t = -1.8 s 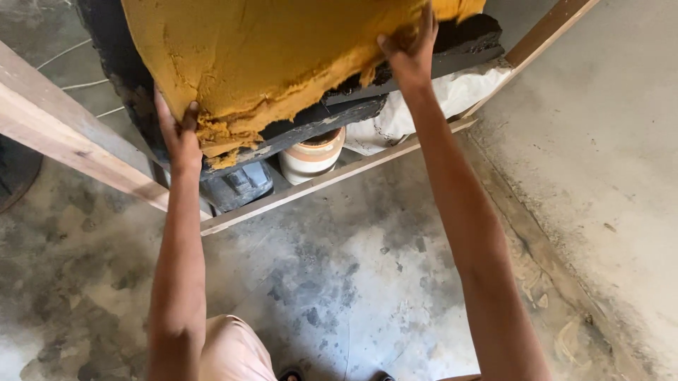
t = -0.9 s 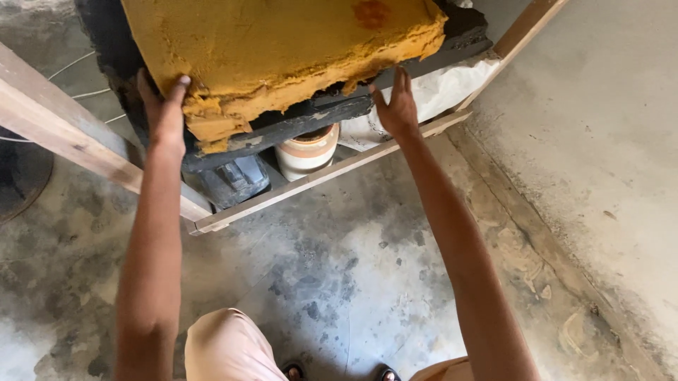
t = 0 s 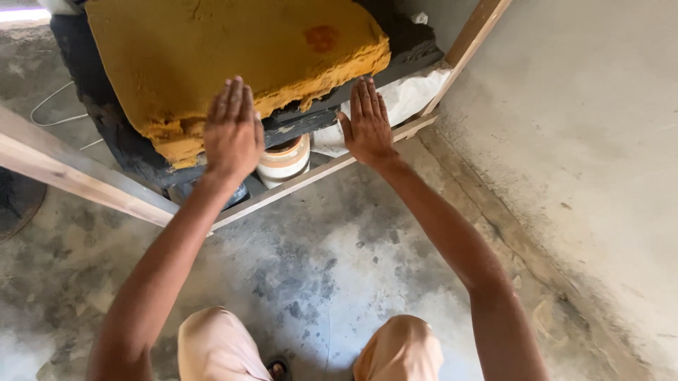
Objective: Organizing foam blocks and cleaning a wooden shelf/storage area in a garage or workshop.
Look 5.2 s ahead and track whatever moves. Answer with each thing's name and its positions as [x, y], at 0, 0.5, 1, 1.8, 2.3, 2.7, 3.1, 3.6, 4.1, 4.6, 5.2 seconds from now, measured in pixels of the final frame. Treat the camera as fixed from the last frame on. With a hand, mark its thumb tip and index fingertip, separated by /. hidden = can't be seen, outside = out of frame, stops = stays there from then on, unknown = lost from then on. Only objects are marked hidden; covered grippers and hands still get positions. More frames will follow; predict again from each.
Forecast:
black notched foam block: hidden hidden outside outside outside outside outside [490, 1] [521, 91] [442, 89] hidden
left hand: [257, 111]/[243, 87] [336, 87]/[343, 30] outside [323, 10]/outside [319, 20]/outside [316, 20]/outside [313, 20]/outside outside [334, 2]/outside [353, 123]/[353, 63] [348, 147]/[342, 98]
right hand: [339, 112]/[356, 81] [350, 79]/[367, 40] outside outside outside outside outside [554, 15]/outside [546, 149]/[577, 134] [462, 128]/[484, 118] [426, 88]/[441, 86]

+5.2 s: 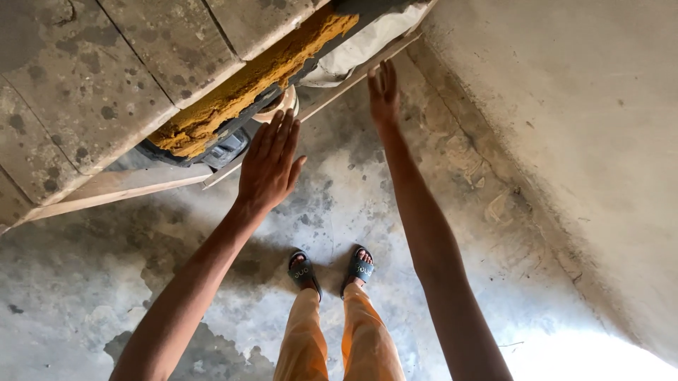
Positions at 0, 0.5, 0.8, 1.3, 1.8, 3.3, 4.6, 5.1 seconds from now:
left hand: [305, 157]/[294, 119] [300, 169]/[291, 134] [290, 195]/[276, 159] [237, 261]/[209, 221] [151, 305]/[102, 260] [148, 256]/[79, 212] [75, 200]/[10, 150] [143, 141]/[91, 73]
right hand: [372, 68]/[390, 55] [369, 129]/[379, 99] [370, 172]/[382, 138] [331, 227]/[350, 186] [255, 265]/[258, 208] [239, 217]/[235, 150] [148, 175]/[148, 109] [210, 128]/[226, 66]

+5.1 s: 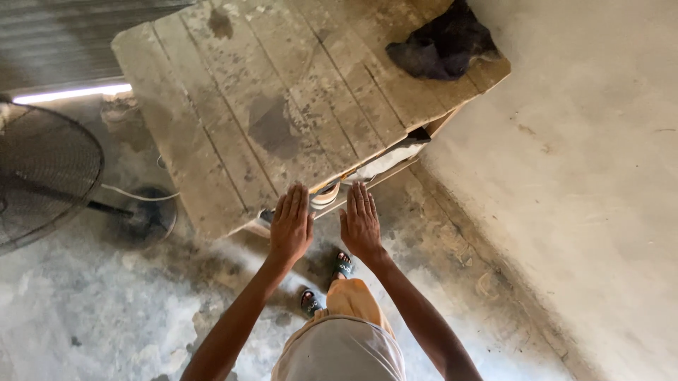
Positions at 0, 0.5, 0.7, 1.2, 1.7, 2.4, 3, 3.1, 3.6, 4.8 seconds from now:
dark cloth rag: [443, 47] [443, 47] [443, 47] [443, 47] [443, 47] [420, 15] [392, 21] [366, 39] [275, 123] [140, 330]
left hand: [312, 213]/[303, 187] [345, 177]/[344, 162] [349, 164]/[349, 152] [363, 153]/[356, 130] [361, 152]/[355, 129] [362, 149]/[354, 125] [353, 147]/[344, 125] [343, 139]/[330, 118] [230, 139]/[253, 125] [176, 306]/[156, 308]
right hand: [341, 210]/[351, 187] [373, 176]/[372, 165] [370, 161]/[375, 166] [381, 144]/[393, 123] [401, 79]/[444, 36] [435, 42]/[445, 20] [403, 41]/[421, 16] [381, 60]/[386, 40] [298, 122]/[286, 102] [156, 305]/[128, 295]

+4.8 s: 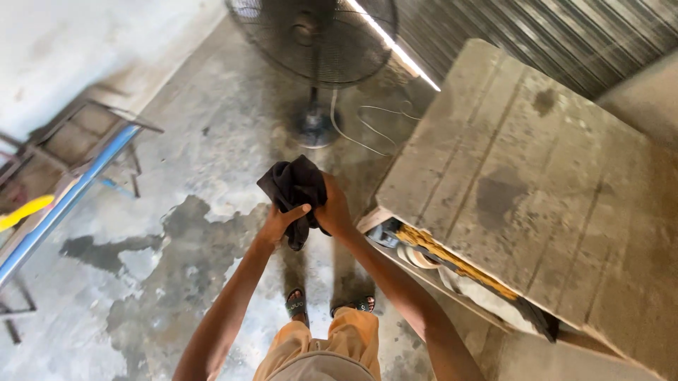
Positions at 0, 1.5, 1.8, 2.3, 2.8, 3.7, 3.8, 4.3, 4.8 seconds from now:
dark cloth rag: [293, 194] [168, 335] [165, 360] [148, 365] [139, 370] [178, 347] [206, 329] [209, 326] outside
left hand: [307, 207]/[294, 187] [163, 346]/[158, 339] [160, 373]/[147, 366] [145, 378]/[143, 371] outside [176, 359]/[166, 357] [205, 340]/[197, 338] [212, 318]/[210, 326] [249, 349]/outside
right hand: [309, 194]/[314, 171] [204, 265]/[186, 238] [184, 286]/[159, 265] [147, 297]/[114, 281] [135, 305]/[98, 291] [177, 320]/[124, 304] [201, 314]/[146, 306] [190, 331]/[159, 340] [256, 380]/outside

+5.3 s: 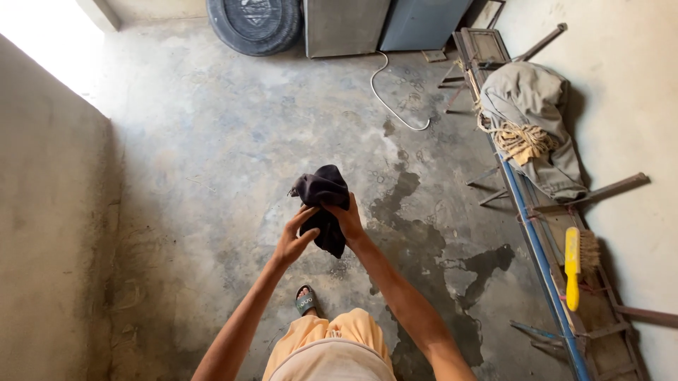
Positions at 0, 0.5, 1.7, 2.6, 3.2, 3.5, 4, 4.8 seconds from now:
dark cloth rag: [324, 203] [328, 167] [359, 57] [338, 10] outside outside outside outside
left hand: [318, 230]/[317, 205] [297, 151]/[294, 129] [337, 55]/[343, 48] [307, 33]/[291, 11] outside outside outside outside
right hand: [325, 201]/[326, 192] [334, 167]/[335, 149] [359, 56]/[363, 32] [342, 24]/outside outside outside outside outside

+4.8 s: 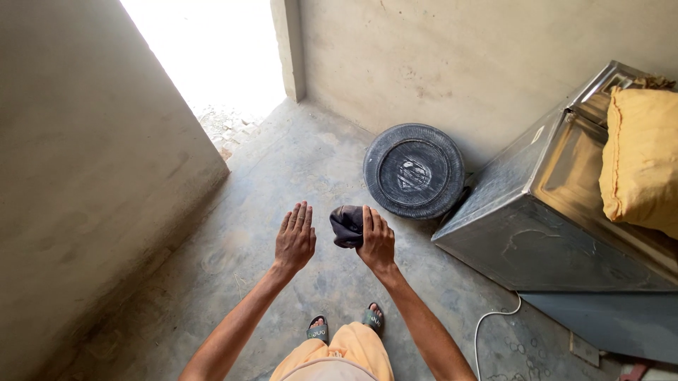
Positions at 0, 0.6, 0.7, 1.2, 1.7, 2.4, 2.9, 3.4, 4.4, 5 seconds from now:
dark cloth rag: [349, 226] [354, 216] [355, 215] [366, 214] [393, 223] [475, 161] [458, 163] stops
left hand: [312, 228]/[308, 206] [332, 211]/[325, 190] [335, 209]/[327, 189] [354, 205]/[347, 185] [389, 206]/[387, 185] [426, 205]/[430, 184] [416, 204]/[419, 182] [384, 207]/[383, 185] [282, 220]/[272, 199] [203, 253]/[183, 235]
right hand: [354, 234]/[366, 205] [369, 218]/[376, 185] [372, 217]/[379, 184] [383, 213]/[395, 187] [410, 219]/[428, 200] [486, 182]/[479, 184] [447, 195]/[452, 189] [413, 210]/[424, 189] [331, 210]/[338, 187] [247, 224]/[245, 199]

